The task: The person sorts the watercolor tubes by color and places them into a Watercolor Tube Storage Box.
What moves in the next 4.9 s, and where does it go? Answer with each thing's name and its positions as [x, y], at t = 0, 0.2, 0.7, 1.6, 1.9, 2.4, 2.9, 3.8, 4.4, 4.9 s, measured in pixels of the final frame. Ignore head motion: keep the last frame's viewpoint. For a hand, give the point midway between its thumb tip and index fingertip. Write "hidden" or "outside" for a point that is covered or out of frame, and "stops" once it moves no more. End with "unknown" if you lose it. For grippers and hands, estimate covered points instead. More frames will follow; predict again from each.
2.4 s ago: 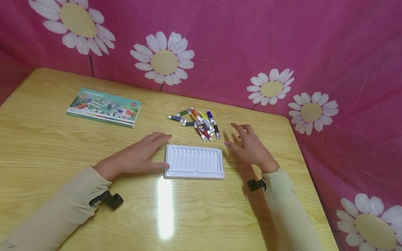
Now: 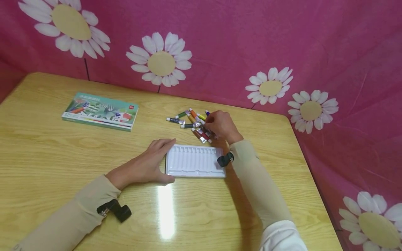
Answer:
white watercolor tube: [202, 123] [203, 123] [208, 123] [199, 138] [190, 145] [179, 149] [174, 155] stops
right hand: [207, 125] [207, 125] [209, 121] [201, 134] [192, 139] [181, 143] [178, 148] stops

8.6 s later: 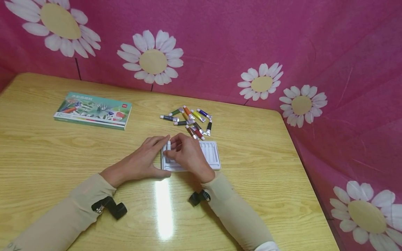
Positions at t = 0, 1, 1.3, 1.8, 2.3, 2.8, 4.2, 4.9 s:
right hand: [172, 148] [172, 149] [172, 148] [173, 149] [173, 150] [172, 150] [174, 148] [190, 127]

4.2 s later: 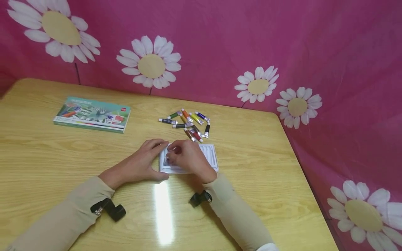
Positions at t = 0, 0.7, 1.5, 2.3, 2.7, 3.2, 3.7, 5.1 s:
lemon yellow watercolor tube: [196, 117] [196, 117] [196, 117] [193, 117] [194, 118] [194, 119] [196, 120] [174, 147]
right hand: [172, 150] [189, 129] [199, 118] [197, 118] [198, 121] [197, 116] [197, 118] [176, 142]

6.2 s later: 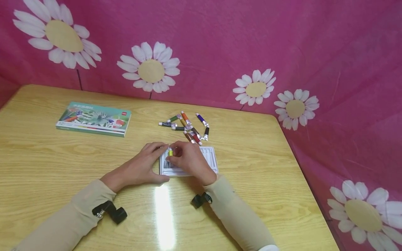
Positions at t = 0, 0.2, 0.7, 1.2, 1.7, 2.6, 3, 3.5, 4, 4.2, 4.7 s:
right hand: [172, 152] [172, 152] [172, 154] [171, 154] [172, 157] [172, 160] [172, 160] [171, 154] [179, 146] [182, 140] [190, 126]

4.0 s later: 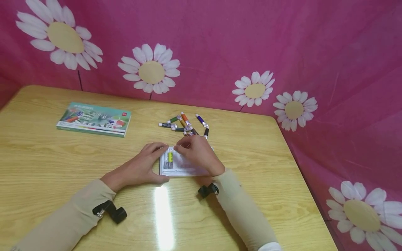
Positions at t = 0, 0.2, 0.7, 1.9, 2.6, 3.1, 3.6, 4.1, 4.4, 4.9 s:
ochre yellow watercolor tube: [183, 123] [183, 123] [183, 123] [182, 122] [183, 122] [183, 127] [182, 136] [183, 140] [183, 141] [181, 143]
right hand: [179, 146] [182, 141] [189, 127] [186, 123] [186, 121] [185, 127] [182, 135] [184, 140] stops

